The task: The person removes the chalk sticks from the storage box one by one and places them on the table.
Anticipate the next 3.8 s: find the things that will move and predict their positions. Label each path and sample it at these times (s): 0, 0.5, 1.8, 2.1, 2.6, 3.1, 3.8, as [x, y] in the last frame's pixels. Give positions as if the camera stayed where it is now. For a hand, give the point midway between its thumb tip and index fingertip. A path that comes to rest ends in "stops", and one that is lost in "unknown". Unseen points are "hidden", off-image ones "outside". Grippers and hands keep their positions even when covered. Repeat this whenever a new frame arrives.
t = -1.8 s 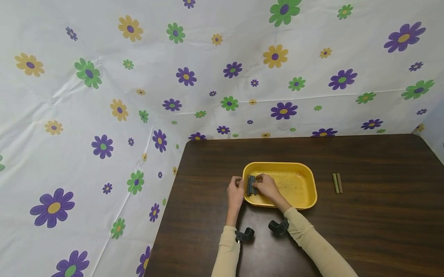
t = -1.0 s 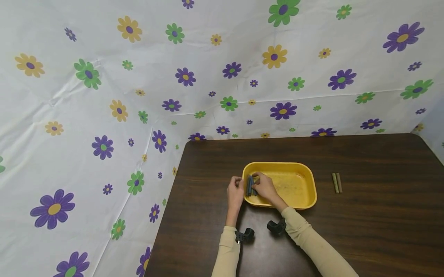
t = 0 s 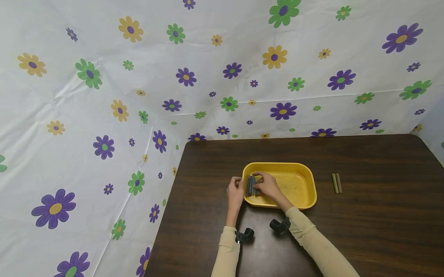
blue chalk stick: [254, 184] [261, 180] [284, 176] [288, 176] [296, 174] [306, 172] [320, 173]
right hand: [254, 182] [260, 176] [284, 171] [289, 171] [297, 169] [308, 167] [322, 170]

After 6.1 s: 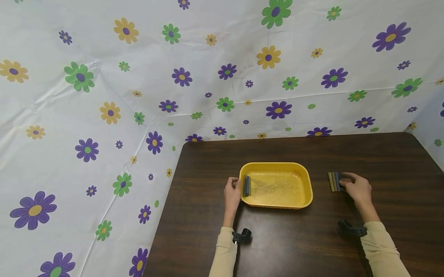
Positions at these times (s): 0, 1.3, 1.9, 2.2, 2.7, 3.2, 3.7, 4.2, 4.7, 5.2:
right hand: [346, 179] [338, 170] [324, 167] [316, 167] [305, 167] [297, 168] [287, 171] [274, 175] [264, 177] [256, 180]

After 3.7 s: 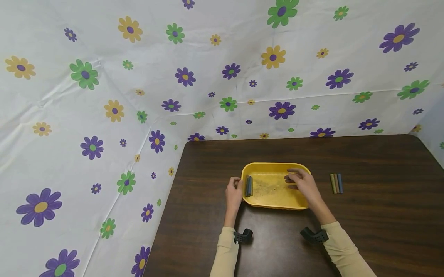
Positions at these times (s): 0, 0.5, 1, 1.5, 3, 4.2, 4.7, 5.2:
right hand: [290, 172] [276, 176] [267, 178] [259, 181] [251, 181] stops

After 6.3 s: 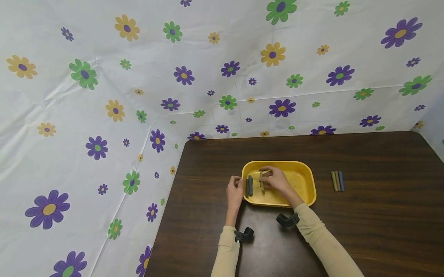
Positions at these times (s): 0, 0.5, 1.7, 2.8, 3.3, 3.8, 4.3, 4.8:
olive-yellow chalk stick: [262, 182] [274, 179] [302, 173] [328, 176] [339, 178] [347, 181] stops
right hand: [260, 175] [272, 172] [301, 165] [327, 168] [337, 169] [350, 173] [352, 175] [352, 177]

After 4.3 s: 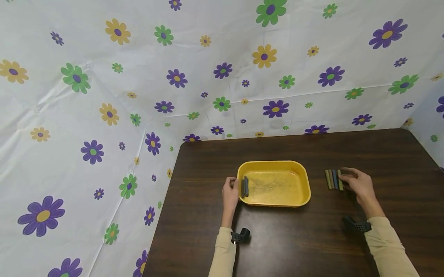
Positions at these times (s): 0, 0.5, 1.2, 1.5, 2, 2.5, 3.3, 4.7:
right hand: [345, 173] [345, 175] [345, 174] [344, 170] [333, 165] [322, 164] [310, 165] [281, 172]

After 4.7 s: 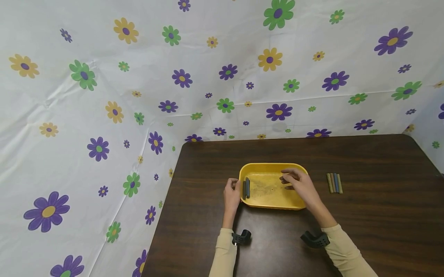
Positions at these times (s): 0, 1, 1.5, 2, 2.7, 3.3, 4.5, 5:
right hand: [284, 174] [264, 183] [258, 182] [253, 182] [250, 183] [249, 183] [252, 182] [254, 180]

